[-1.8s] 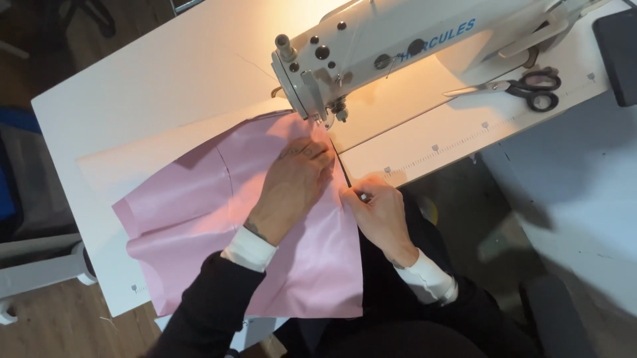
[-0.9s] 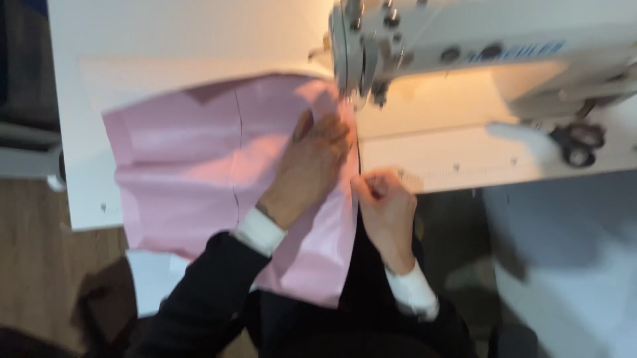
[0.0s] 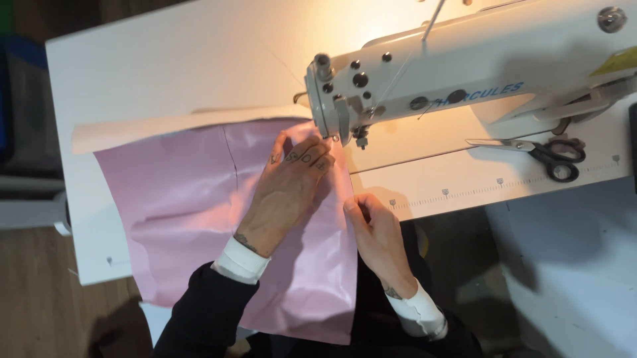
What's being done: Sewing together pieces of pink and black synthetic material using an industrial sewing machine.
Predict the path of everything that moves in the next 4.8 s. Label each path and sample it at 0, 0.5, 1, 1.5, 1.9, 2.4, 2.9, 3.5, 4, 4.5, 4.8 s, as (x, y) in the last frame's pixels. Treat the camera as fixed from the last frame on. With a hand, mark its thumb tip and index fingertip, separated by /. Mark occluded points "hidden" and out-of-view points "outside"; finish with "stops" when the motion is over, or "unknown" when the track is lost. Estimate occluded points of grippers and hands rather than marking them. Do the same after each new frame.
pink and black layered synthetic fabric: (237, 219) (232, 211) (237, 212) (233, 218) (232, 228) (235, 236) (240, 228) (245, 220) (240, 220) (237, 213) (236, 209)
left hand: (318, 177)/(329, 160) (335, 174)/(338, 152) (331, 174)/(334, 148) (330, 179)/(335, 155) (326, 182)/(325, 156) (326, 177)/(326, 145) (327, 162)/(327, 137) (328, 156)/(329, 132) (327, 142)/(326, 128) (325, 145)/(331, 134) (323, 140)/(331, 129)
right hand: (346, 200)/(345, 209) (351, 201)/(343, 207) (343, 200)/(351, 199) (347, 208)/(347, 196) (344, 215)/(347, 205) (345, 222)/(345, 208) (350, 215)/(351, 203) (358, 207)/(356, 191) (357, 203)/(354, 187) (350, 202)/(347, 190) (350, 201)/(347, 189)

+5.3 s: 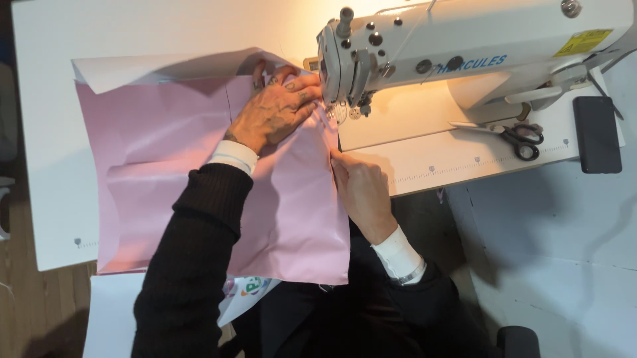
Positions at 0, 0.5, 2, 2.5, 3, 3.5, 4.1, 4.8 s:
pink and black layered synthetic fabric: (221, 169) (218, 157) (227, 174) (236, 172) (208, 156) (230, 160) (231, 163) (224, 165)
left hand: (314, 107)/(322, 97) (345, 245)/(336, 198) (309, 278)/(334, 252) (324, 275)/(361, 258) (290, 270)/(309, 253) (336, 265)/(332, 237) (331, 265)/(334, 246) (338, 261)/(337, 242)
right hand: (333, 162)/(331, 151) (350, 185)/(359, 169) (327, 248)/(320, 246) (339, 254)/(347, 236) (358, 244)/(359, 230) (347, 249)/(342, 242) (364, 167)/(361, 163) (337, 145)/(339, 148)

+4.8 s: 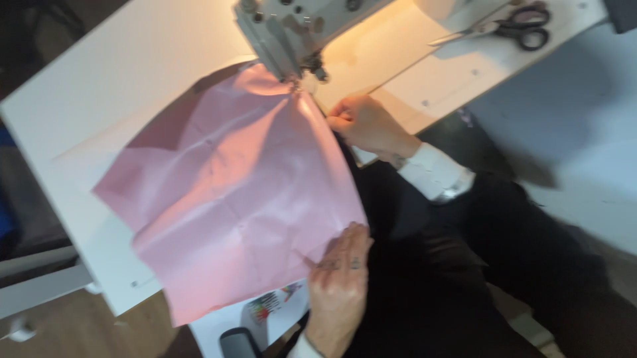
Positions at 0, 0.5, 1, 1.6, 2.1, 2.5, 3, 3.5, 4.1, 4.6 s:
pink and black layered synthetic fabric: (224, 189) (236, 180) (225, 191) (221, 190) (220, 188) (224, 194) stops
left hand: (364, 243)/(356, 225) (354, 244)/(350, 227) (347, 260)/(346, 232) (351, 251)/(345, 233) (313, 132)/(314, 118) (315, 135)/(317, 120) (313, 138)/(317, 124) (316, 132)/(317, 119) (311, 128)/(312, 113) (312, 131)/(309, 115)
right hand: (329, 121)/(334, 122) (329, 148)/(329, 149) (332, 149)/(331, 158) (325, 155)/(333, 164) (332, 153)/(331, 159) (335, 153)/(339, 159) (324, 131)/(334, 140) (327, 127)/(334, 133) (326, 128)/(337, 133) (321, 123)/(329, 131)

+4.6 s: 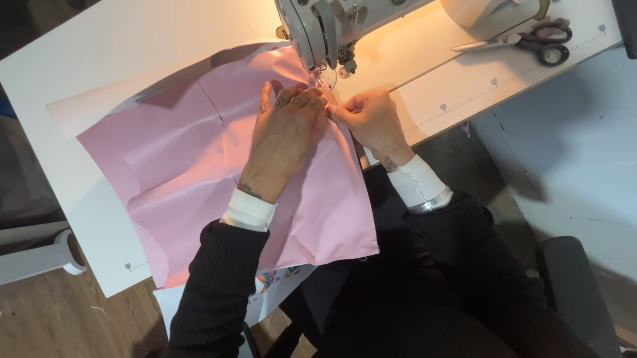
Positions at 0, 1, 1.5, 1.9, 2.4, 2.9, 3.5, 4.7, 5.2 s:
pink and black layered synthetic fabric: (221, 169) (228, 172) (230, 174) (228, 175) (230, 177) (229, 161) (227, 156) (216, 119) (209, 133)
left hand: (322, 117)/(320, 100) (325, 119)/(327, 101) (314, 120)/(317, 99) (313, 121)/(317, 103) (310, 113)/(315, 95) (305, 97)/(313, 80) (311, 114)/(310, 77) (133, 186)/(103, 151) (335, 202)/(327, 194)
right hand: (330, 110)/(337, 120) (336, 117)/(342, 117) (340, 129)/(339, 129) (338, 126)/(339, 124) (337, 122)/(338, 118) (333, 108)/(334, 107) (337, 103)/(336, 99) (338, 114)/(333, 108) (327, 120)/(324, 116)

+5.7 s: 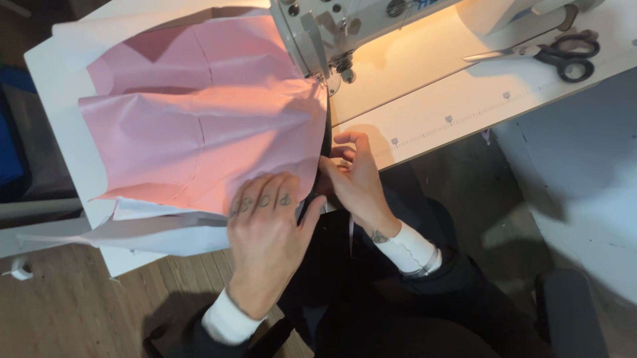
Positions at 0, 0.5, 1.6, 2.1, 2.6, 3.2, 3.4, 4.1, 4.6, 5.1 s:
pink and black layered synthetic fabric: (201, 124) (203, 108) (188, 124) (191, 128) (192, 123) (195, 134) (190, 143) (197, 132) (190, 132) (191, 141)
left hand: (314, 198)/(292, 179) (268, 199)/(271, 187) (242, 211)/(256, 197) (225, 189)/(243, 170) (235, 201)/(251, 181) (285, 238)/(290, 223) (283, 243)/(288, 219) (289, 241)/(293, 213) (295, 242)/(297, 216) (301, 234)/(291, 213)
right hand: (319, 158)/(336, 138) (309, 159)/(310, 172) (314, 180)/(325, 167) (290, 206)/(302, 175) (291, 242)/(287, 229) (314, 248)/(305, 234) (330, 193)/(334, 197) (317, 201)/(313, 211) (312, 205)/(315, 224) (317, 205)/(315, 217)

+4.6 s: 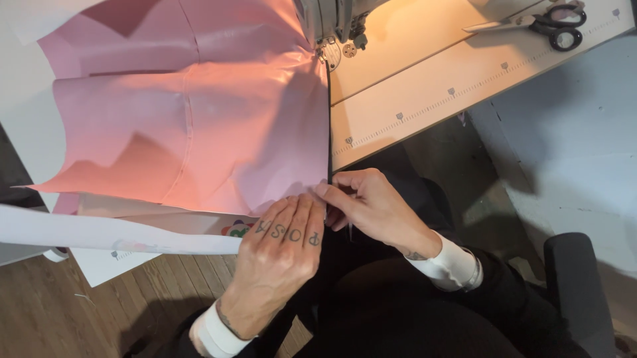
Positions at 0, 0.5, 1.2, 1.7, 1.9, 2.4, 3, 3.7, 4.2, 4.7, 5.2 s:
pink and black layered synthetic fabric: (187, 109) (186, 121) (193, 123) (196, 117) (193, 106) (198, 107) (204, 87) (203, 90) (196, 93) (212, 90) (219, 103)
left hand: (308, 228)/(310, 200) (315, 219)/(304, 198) (321, 226)/(303, 183) (340, 227)/(316, 184) (324, 225)/(300, 179) (328, 212)/(311, 180) (321, 140)/(317, 149) (362, 143)/(354, 150) (281, 186)/(292, 169) (334, 196)/(343, 181) (344, 194)/(342, 188)
right hand: (322, 189)/(323, 210) (326, 190)/(321, 203) (360, 77)/(333, 73) (348, 86)/(326, 79) (353, 82)/(324, 85) (358, 88)/(343, 75) (353, 87)/(331, 82) (340, 90)/(354, 97) (334, 93)/(340, 106) (340, 125)/(350, 125) (352, 118)/(346, 123)

